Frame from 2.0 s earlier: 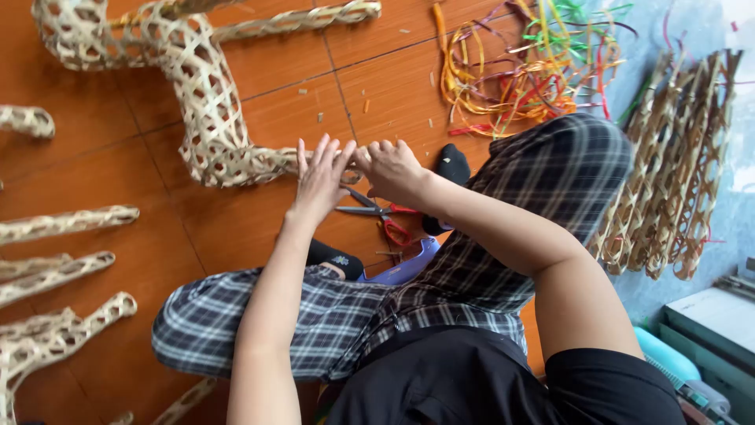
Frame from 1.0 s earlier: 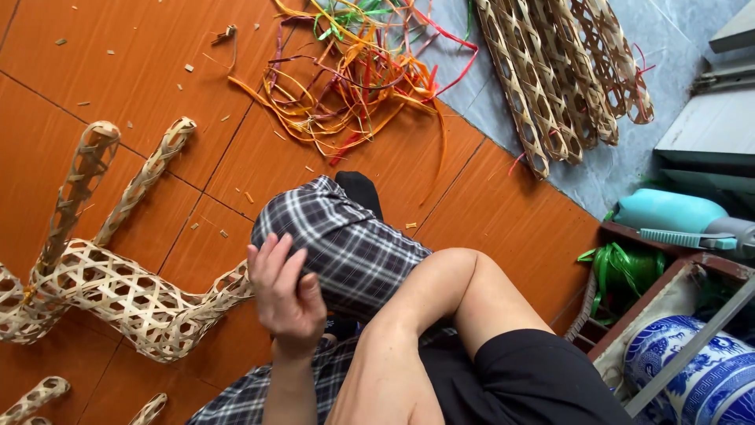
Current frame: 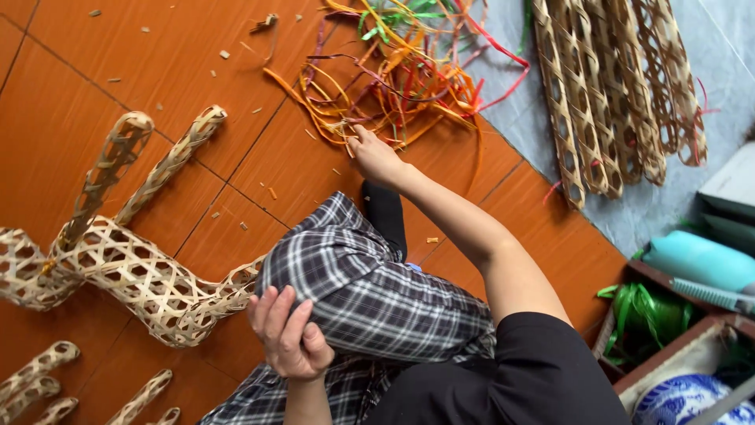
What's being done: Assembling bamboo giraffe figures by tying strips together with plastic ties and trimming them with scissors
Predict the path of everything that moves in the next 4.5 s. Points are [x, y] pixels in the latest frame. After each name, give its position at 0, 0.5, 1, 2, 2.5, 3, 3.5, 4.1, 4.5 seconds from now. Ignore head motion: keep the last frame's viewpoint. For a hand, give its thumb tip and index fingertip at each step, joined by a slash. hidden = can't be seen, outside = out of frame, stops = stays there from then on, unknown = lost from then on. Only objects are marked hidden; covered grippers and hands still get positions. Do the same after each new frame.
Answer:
thin bamboo strip: [265, 24] [265, 24] [265, 24] [206, 75] [213, 102] [229, 193] [246, 194] [226, 214] [251, 184]
pile of colorful plastic ties: [395, 68] [400, 49] [335, 128] stops
left hand: [309, 324]/[310, 306] [317, 330]/[319, 312] [326, 340]/[329, 313] [174, 310]/[176, 307] [132, 323]/[130, 314] [172, 292]/[169, 287] [175, 289]/[178, 284] [160, 300]/[159, 299] [175, 290]/[169, 307]
right hand: [357, 158]/[351, 143] [330, 127]/[314, 97] [268, 106]/[249, 95] [197, 284]/[204, 284] [212, 253]/[199, 260] [192, 269]/[197, 272] [191, 293]/[187, 300] [225, 287]/[213, 279] [207, 294]/[224, 290]

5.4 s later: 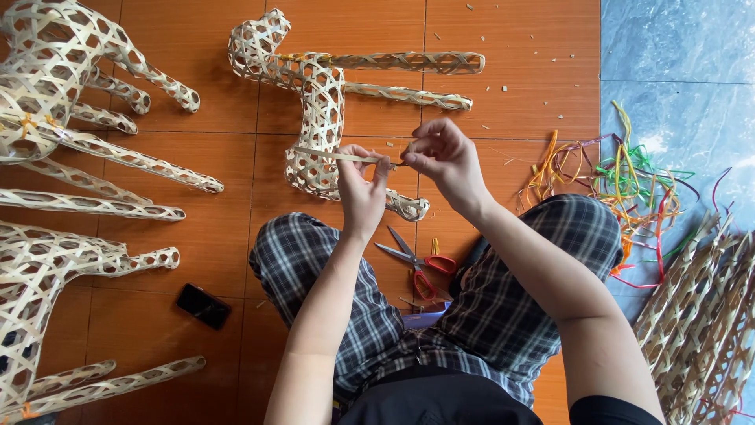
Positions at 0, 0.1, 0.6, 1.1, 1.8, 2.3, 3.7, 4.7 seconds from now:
woven bamboo giraffe figure: [321, 118] [321, 118] [321, 118] [321, 118] [321, 118] [321, 118] [321, 118] [303, 128]
thin bamboo strip: [352, 158] [347, 158] [345, 154] [363, 162] [368, 160] [367, 158] [365, 155] [398, 205]
left hand: [388, 155]/[368, 155] [380, 154]/[362, 155] [373, 151]/[353, 149] [393, 166]/[376, 158] [398, 165]/[385, 159] [392, 160]/[385, 159] [386, 149]/[371, 145] [381, 199]/[390, 200]
right hand: [405, 158]/[415, 136] [403, 166]/[404, 163] [402, 182]/[409, 161] [426, 144]/[424, 152] [427, 159]/[416, 148] [415, 178]/[420, 178] [429, 164]/[429, 166] [409, 207]/[414, 214]

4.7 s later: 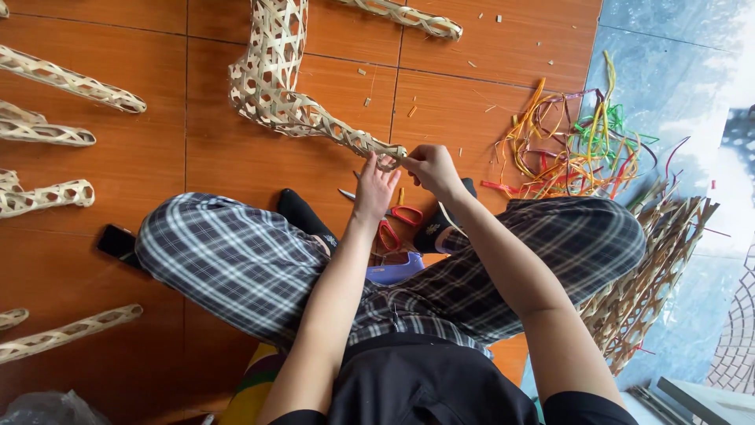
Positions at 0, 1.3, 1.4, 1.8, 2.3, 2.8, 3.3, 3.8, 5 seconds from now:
woven bamboo giraffe figure: [274, 50] [286, 31] [286, 32] [281, 34] [286, 35] outside outside outside outside
thin bamboo strip: [389, 157] [402, 155] [403, 155] [419, 161] [428, 157] [471, 122] [458, 145] [451, 160] [453, 168]
left hand: [370, 148]/[378, 149] [402, 152]/[393, 142] [400, 152]/[391, 141] [352, 129]/[340, 145] [342, 101]/[334, 110] [384, 72]/[408, 70] [426, 112]/[440, 119] [433, 120]/[442, 125] [438, 120]/[432, 130]
right hand: [403, 162]/[408, 169] [411, 157]/[416, 162] [410, 156]/[416, 161] [436, 173]/[434, 179] [460, 172]/[457, 171] [497, 112]/[490, 107] [466, 137]/[469, 130] [460, 173]/[459, 165] [462, 156]/[463, 153]

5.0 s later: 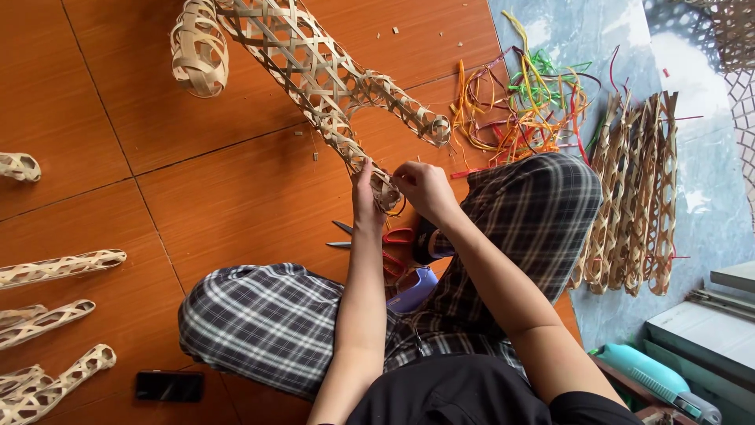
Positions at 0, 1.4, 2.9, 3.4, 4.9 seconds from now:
woven bamboo giraffe figure: [295, 53] [293, 55] [298, 61] [295, 56] [352, 70]
thin bamboo strip: [393, 195] [381, 190] [374, 175] [362, 165] hidden
left hand: [364, 159]/[365, 168] [351, 151]/[349, 157] [357, 152]/[358, 162] [329, 148]/[349, 149] [309, 161]/[293, 159]
right hand: [396, 182]/[395, 178] [395, 197]/[392, 200] [377, 173]/[385, 172] [364, 169]/[359, 148] [401, 127]/[409, 117]

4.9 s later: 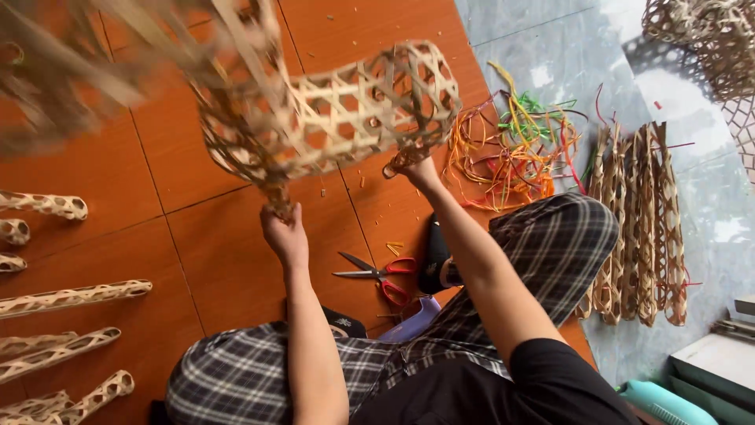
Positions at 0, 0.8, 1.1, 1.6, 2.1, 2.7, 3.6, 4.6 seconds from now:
woven bamboo giraffe figure: [336, 118] [324, 136] [327, 137] [332, 135] [332, 137] [321, 139] [321, 136] [323, 126]
left hand: [298, 204]/[282, 202] [269, 206]/[263, 182] [270, 206]/[261, 188] [268, 208]/[258, 189] [267, 209]/[256, 189] [259, 209]/[252, 191] [282, 221]/[264, 212] [282, 215]/[271, 209]
right hand: [388, 166]/[395, 156] [390, 165]/[402, 143] [390, 170]/[401, 150] [404, 168]/[417, 157] [397, 165]/[406, 159] [387, 162]/[398, 145] [387, 171]/[390, 151] [384, 164]/[391, 150]

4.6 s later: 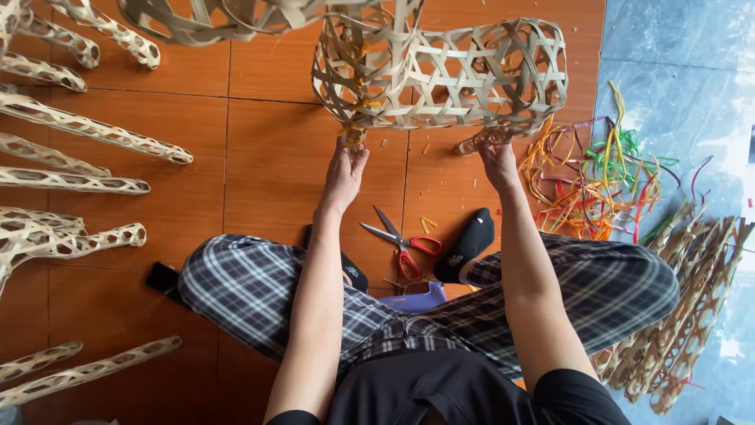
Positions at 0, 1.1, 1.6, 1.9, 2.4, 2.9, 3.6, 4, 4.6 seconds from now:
woven bamboo giraffe figure: [446, 77] [449, 79] [429, 80] [440, 86] [448, 103] stops
orange plastic tie: hidden hidden hidden hidden hidden hidden [401, 161] [413, 206] [448, 187]
left hand: [370, 149]/[358, 138] [373, 130]/[352, 99] [377, 126]/[375, 118] [375, 129]/[376, 113] [266, 132]/[260, 104] [304, 201]/[295, 184] [450, 218]/[468, 177] [403, 188]/[414, 182] [425, 221]/[430, 217]
right hand: [478, 143]/[491, 131] [455, 134]/[444, 123] [422, 3]/[425, 27] unknown

